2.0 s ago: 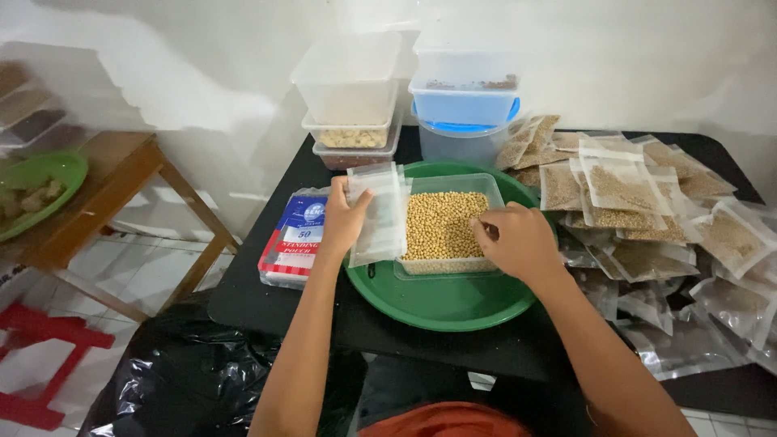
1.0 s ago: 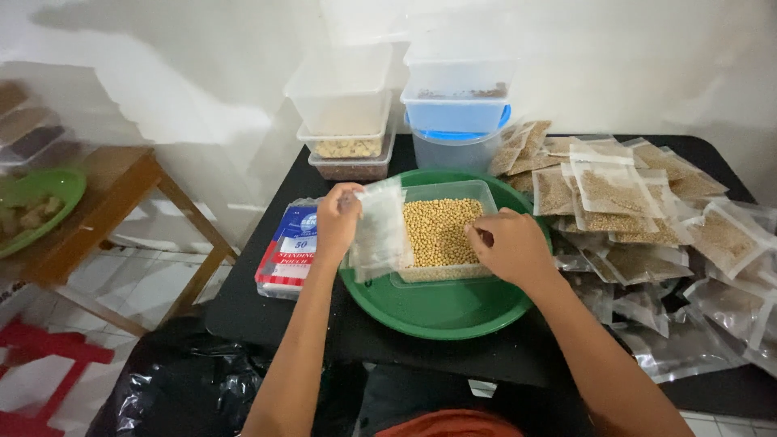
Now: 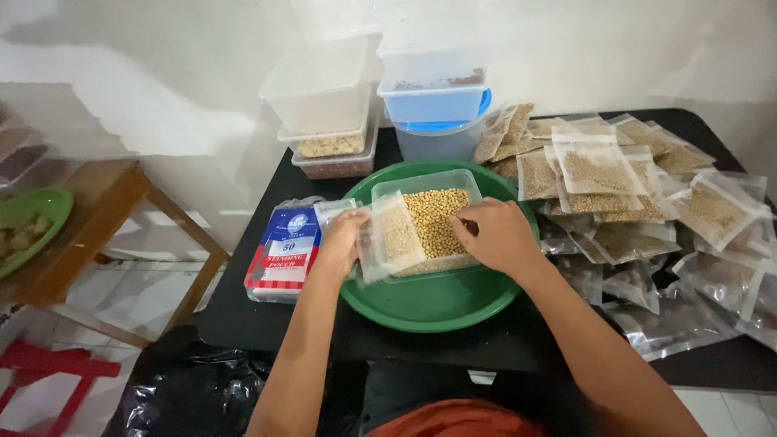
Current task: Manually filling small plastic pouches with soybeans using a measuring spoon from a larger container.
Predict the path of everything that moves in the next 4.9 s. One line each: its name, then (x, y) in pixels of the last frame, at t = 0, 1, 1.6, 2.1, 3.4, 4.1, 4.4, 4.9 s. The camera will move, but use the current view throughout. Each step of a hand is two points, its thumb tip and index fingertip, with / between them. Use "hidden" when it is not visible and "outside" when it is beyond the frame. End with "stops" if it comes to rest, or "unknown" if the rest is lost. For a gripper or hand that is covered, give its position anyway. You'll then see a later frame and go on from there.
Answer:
clear plastic zip pouch: (391, 237) (447, 222) (448, 206) (443, 207) (442, 214) (439, 208) (439, 201) (424, 190)
left hand: (367, 211)/(364, 211) (473, 248)/(462, 222) (469, 225)/(484, 185) (464, 229)/(476, 189) (463, 243)/(473, 206) (458, 244)/(477, 203) (459, 234)/(476, 205) (470, 233)/(471, 196)
right hand: (459, 215)/(474, 239) (468, 199)/(457, 215) (473, 194)/(481, 222) (475, 190)/(473, 215) (475, 217)/(459, 207) (467, 224)/(452, 216) (469, 204)/(458, 199) (472, 205)/(459, 196)

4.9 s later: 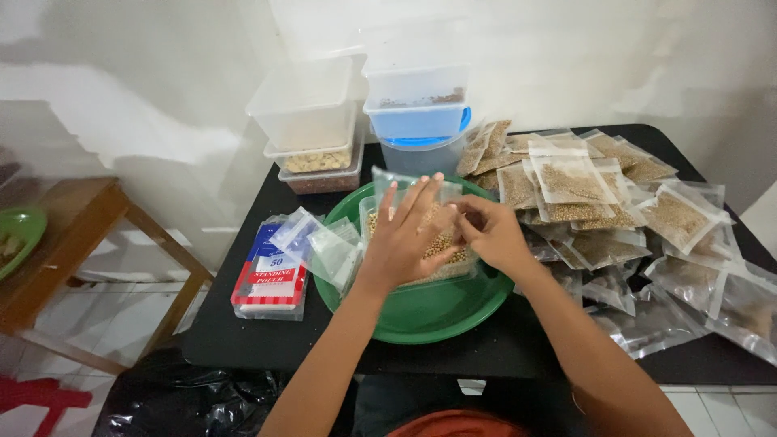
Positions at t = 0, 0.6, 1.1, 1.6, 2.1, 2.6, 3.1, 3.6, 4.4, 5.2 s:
clear plastic zip pouch: (410, 202) (427, 184) (450, 187) (452, 175) (445, 175) (446, 177) (446, 176) (432, 182) (452, 183) (448, 192)
left hand: (455, 242)/(455, 206) (449, 234)/(429, 216) (432, 224)/(429, 221) (438, 223)/(435, 220) (437, 222)/(429, 222) (435, 223)/(428, 227) (436, 225)/(428, 231) (433, 219)/(428, 226) (432, 221)/(420, 236) (447, 237)/(438, 237)
right hand: (456, 215)/(443, 207) (446, 217)/(442, 218) (440, 232)/(442, 221) (441, 226)/(443, 209) (442, 222)/(439, 218) (443, 233)/(445, 227) (446, 236)/(445, 220) (453, 231)/(439, 221) (446, 238)/(453, 229) (467, 220)/(462, 206)

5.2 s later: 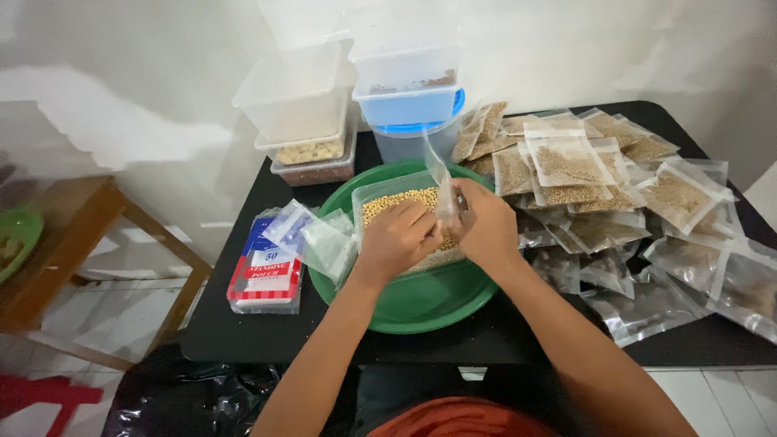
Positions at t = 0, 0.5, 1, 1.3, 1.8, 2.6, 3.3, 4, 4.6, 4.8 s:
clear plastic zip pouch: (439, 180) (426, 181) (417, 195) (415, 199) (419, 203) (423, 207) (430, 213) (419, 183) (387, 191) (381, 187)
left hand: (440, 226)/(430, 226) (430, 229)/(471, 171) (425, 228)/(428, 171) (426, 227)/(420, 184) (443, 211)/(439, 204) (441, 222)/(449, 208) (449, 227)/(447, 225) (443, 205)/(441, 175) (419, 205)/(405, 173) (413, 201)/(396, 168)
right hand: (461, 208)/(455, 194) (447, 218)/(449, 213) (451, 190)/(457, 192) (451, 212)/(442, 198) (433, 220)/(435, 195) (443, 228)/(429, 214) (440, 235)/(452, 242) (466, 203)/(446, 186) (487, 226)/(484, 226) (475, 236)/(481, 239)

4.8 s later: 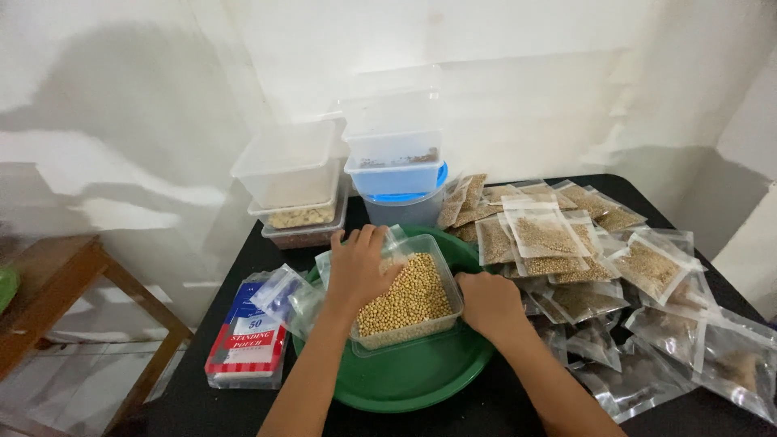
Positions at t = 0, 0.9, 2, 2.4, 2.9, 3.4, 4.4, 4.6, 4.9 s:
clear plastic zip pouch: (371, 249) (359, 247) (360, 250) (360, 252) (361, 249) (362, 249) (343, 239) (353, 244) (362, 254)
black measuring spoon: hidden (428, 248) (412, 278) (400, 290) (412, 286) (407, 287) (414, 269) (418, 262) (428, 251)
left hand: (401, 262)/(385, 231) (389, 255)/(354, 226) (395, 252)/(356, 229) (396, 256)/(358, 228) (395, 252)/(356, 227) (397, 254)/(356, 226) (378, 237)/(367, 212) (388, 251)/(377, 217) (397, 266)/(381, 222)
right hand: (463, 297)/(468, 299) (440, 259)/(440, 245) (423, 281)/(416, 279) (414, 300)/(402, 299) (400, 283)/(397, 284) (410, 269)/(407, 280) (440, 243)/(423, 251) (449, 237)/(431, 244) (464, 228)/(444, 236)

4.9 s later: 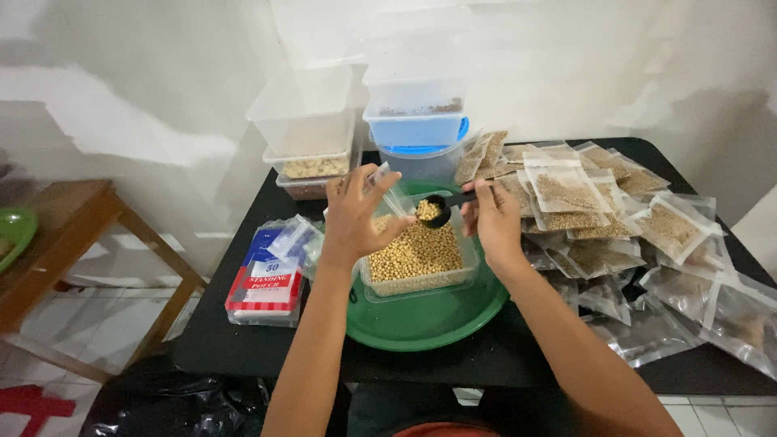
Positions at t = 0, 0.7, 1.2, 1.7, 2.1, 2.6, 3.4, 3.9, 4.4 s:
clear plastic zip pouch: (379, 204) (390, 218) (389, 220) (390, 221) (390, 220) (389, 220) (386, 208) (383, 202) (382, 202)
black measuring spoon: (444, 205) (450, 195) (444, 195) (439, 198) (437, 201) (430, 202) (420, 194) (409, 189) (411, 186)
left hand: (413, 218)/(400, 173) (420, 232)/(418, 189) (422, 233)/(417, 190) (420, 232)/(417, 188) (425, 232)/(417, 190) (421, 227)/(413, 186) (418, 215)/(402, 174) (413, 208)/(391, 169) (413, 210)/(389, 167)
right hand: (483, 183)/(462, 191) (492, 180)/(471, 184) (476, 185)/(460, 187) (464, 193)/(450, 193) (455, 199)/(444, 197) (444, 205)/(437, 200) (431, 214)/(427, 200) (424, 219)/(419, 207) (430, 211)/(425, 200)

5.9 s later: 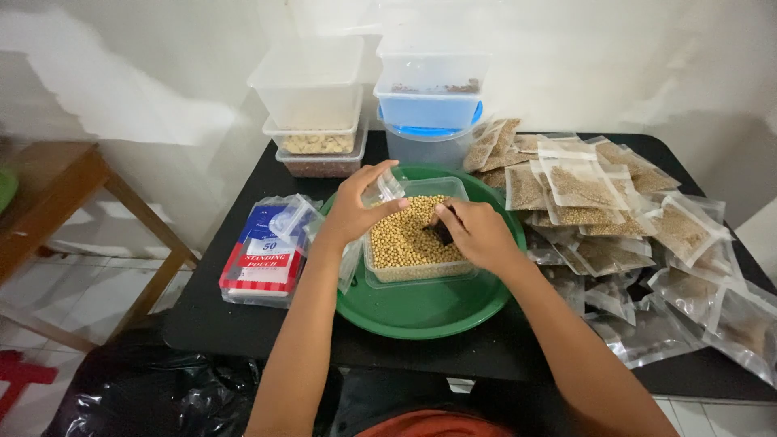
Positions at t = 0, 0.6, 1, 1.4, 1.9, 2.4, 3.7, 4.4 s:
clear plastic zip pouch: (380, 194) (382, 189) (378, 188) (386, 196) (398, 203) (398, 203) (397, 200) (391, 195)
black measuring spoon: (441, 228) (442, 221) (439, 218) (451, 197) (457, 184) (446, 187) (429, 191) (418, 182)
left hand: (411, 204)/(398, 162) (413, 202)/(393, 162) (408, 194)/(395, 165) (417, 207)/(401, 171) (422, 227)/(406, 183) (426, 229)/(406, 184) (427, 217)/(401, 175) (421, 208)/(393, 167)
right hand: (436, 201)/(453, 235) (450, 192)/(442, 214) (467, 188)/(454, 199) (485, 174)/(470, 183) (492, 171)/(477, 175) (467, 181)/(460, 179) (434, 210)/(434, 197) (437, 211)/(430, 196)

